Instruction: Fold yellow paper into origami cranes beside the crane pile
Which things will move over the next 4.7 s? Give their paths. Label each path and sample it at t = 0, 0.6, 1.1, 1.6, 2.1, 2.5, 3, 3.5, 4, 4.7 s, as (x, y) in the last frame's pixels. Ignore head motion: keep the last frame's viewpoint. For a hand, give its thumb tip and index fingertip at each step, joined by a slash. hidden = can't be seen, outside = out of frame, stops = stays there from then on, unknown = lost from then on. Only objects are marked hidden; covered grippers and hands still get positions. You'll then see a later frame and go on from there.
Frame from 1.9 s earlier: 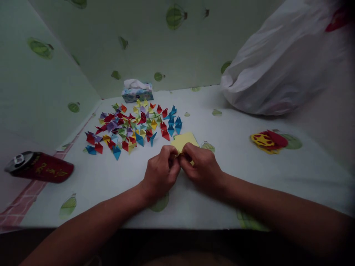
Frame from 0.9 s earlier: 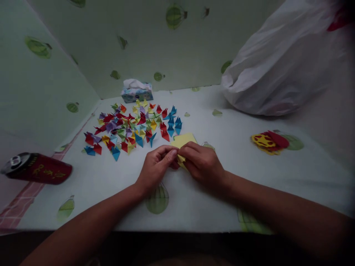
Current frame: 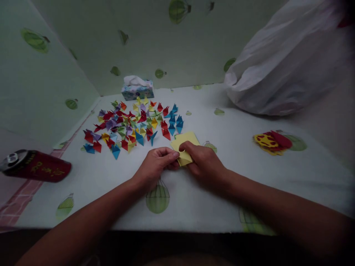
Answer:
left hand: (181, 153)/(178, 159) (183, 153)/(178, 161) (183, 153)/(179, 158) (184, 152)/(177, 160) (183, 153)/(177, 157) (181, 152)/(178, 157) (182, 153)/(178, 157) (182, 151)/(179, 156) (182, 151)/(178, 154) (181, 154)/(177, 152)
right hand: (189, 158)/(182, 155) (187, 160)/(185, 162) (187, 160)/(182, 158) (189, 159)/(180, 156) (189, 158)/(181, 153) (187, 152)/(181, 150) (188, 157)/(180, 154) (186, 154)/(184, 153) (186, 154)/(183, 156) (181, 152)/(184, 152)

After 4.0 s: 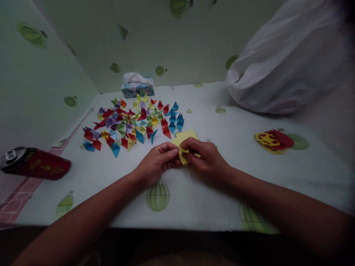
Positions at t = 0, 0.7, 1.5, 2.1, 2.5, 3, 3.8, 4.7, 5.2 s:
small folded yellow paper: (183, 154) (184, 151) (185, 152) (181, 151) (179, 146) (179, 148) (179, 152) (177, 155) (177, 156)
left hand: (183, 150)/(178, 153) (181, 152)/(177, 150) (181, 151)/(175, 152) (178, 149)/(173, 145) (179, 147)/(174, 150) (181, 150)/(176, 151) (177, 148)/(175, 154) (179, 148)/(175, 150) (179, 149)/(174, 148)
right hand: (186, 152)/(183, 155) (182, 151)/(185, 150) (184, 147)/(184, 148) (178, 150)/(185, 153) (177, 154)/(183, 153) (182, 152)/(188, 155) stops

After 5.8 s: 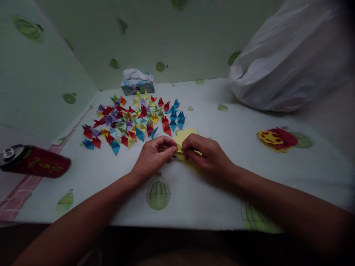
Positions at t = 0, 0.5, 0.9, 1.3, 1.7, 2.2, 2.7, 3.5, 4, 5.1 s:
left hand: (180, 148)/(177, 147) (179, 148)/(175, 151) (177, 148)/(174, 150) (175, 149)/(174, 152) (177, 149)/(175, 153) (178, 153)/(177, 156) (181, 153)/(178, 151) (182, 151)/(177, 153) (181, 151)/(180, 153) (179, 146)/(173, 152)
right hand: (187, 150)/(186, 156) (186, 151)/(186, 156) (182, 153)/(183, 156) (183, 149)/(184, 154) (182, 151)/(184, 151) (180, 153)/(182, 158) (183, 151)/(183, 158) (180, 153)/(184, 156) (181, 152)/(185, 156) (177, 155)/(183, 160)

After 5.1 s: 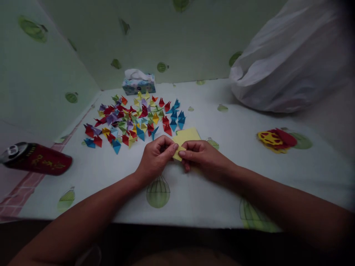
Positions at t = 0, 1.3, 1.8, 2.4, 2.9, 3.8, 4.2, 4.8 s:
small folded yellow paper: (179, 153) (179, 150) (181, 154) (179, 149) (182, 152) (182, 158) (177, 141) (168, 121)
left hand: (179, 145)/(173, 151) (184, 149)/(176, 155) (185, 149)/(175, 152) (185, 149)/(178, 157) (179, 153)/(176, 164) (180, 155)/(173, 165) (176, 142)/(170, 159) (171, 124)/(166, 135)
right hand: (177, 153)/(183, 159) (178, 148)/(187, 156) (180, 148)/(189, 153) (180, 148)/(190, 156) (178, 154)/(182, 156) (181, 150)/(185, 161) (178, 135)/(186, 144) (170, 120)/(183, 135)

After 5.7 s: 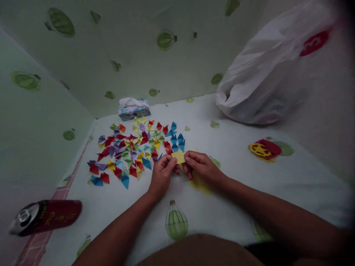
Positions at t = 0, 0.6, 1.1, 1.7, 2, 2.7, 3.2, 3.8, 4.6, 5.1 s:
small folded yellow paper: (179, 157) (180, 159) (182, 163) (182, 162) (182, 162) (183, 158) (183, 158) (182, 159) (183, 162) (180, 160)
left hand: (177, 158)/(175, 165) (178, 159)/(176, 165) (183, 161)/(179, 166) (181, 161)/(176, 161) (182, 162)/(176, 161) (183, 162)/(178, 158) (183, 162)/(178, 158) (182, 163)/(179, 158) (183, 162)/(180, 161) (177, 158)/(176, 160)
right hand: (182, 157)/(187, 167) (181, 160)/(186, 162) (181, 161)/(186, 165) (182, 161)/(184, 158) (184, 159)/(184, 158) (186, 154)/(186, 153) (185, 155)/(184, 153) (184, 156)/(183, 154) (183, 157)/(182, 158) (179, 165)/(179, 159)

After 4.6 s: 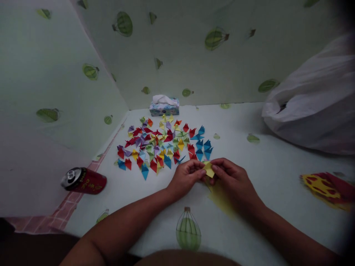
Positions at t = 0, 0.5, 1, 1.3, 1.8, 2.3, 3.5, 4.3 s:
left hand: (210, 170)/(205, 168) (203, 164)/(200, 165) (209, 170)/(203, 164) stops
right hand: (210, 164)/(208, 166) (205, 172)/(205, 166) (209, 165)/(207, 166) (206, 170)/(208, 168) (208, 168)/(212, 169) (209, 168)/(213, 168) (212, 168)/(215, 171) (210, 170)/(211, 174)

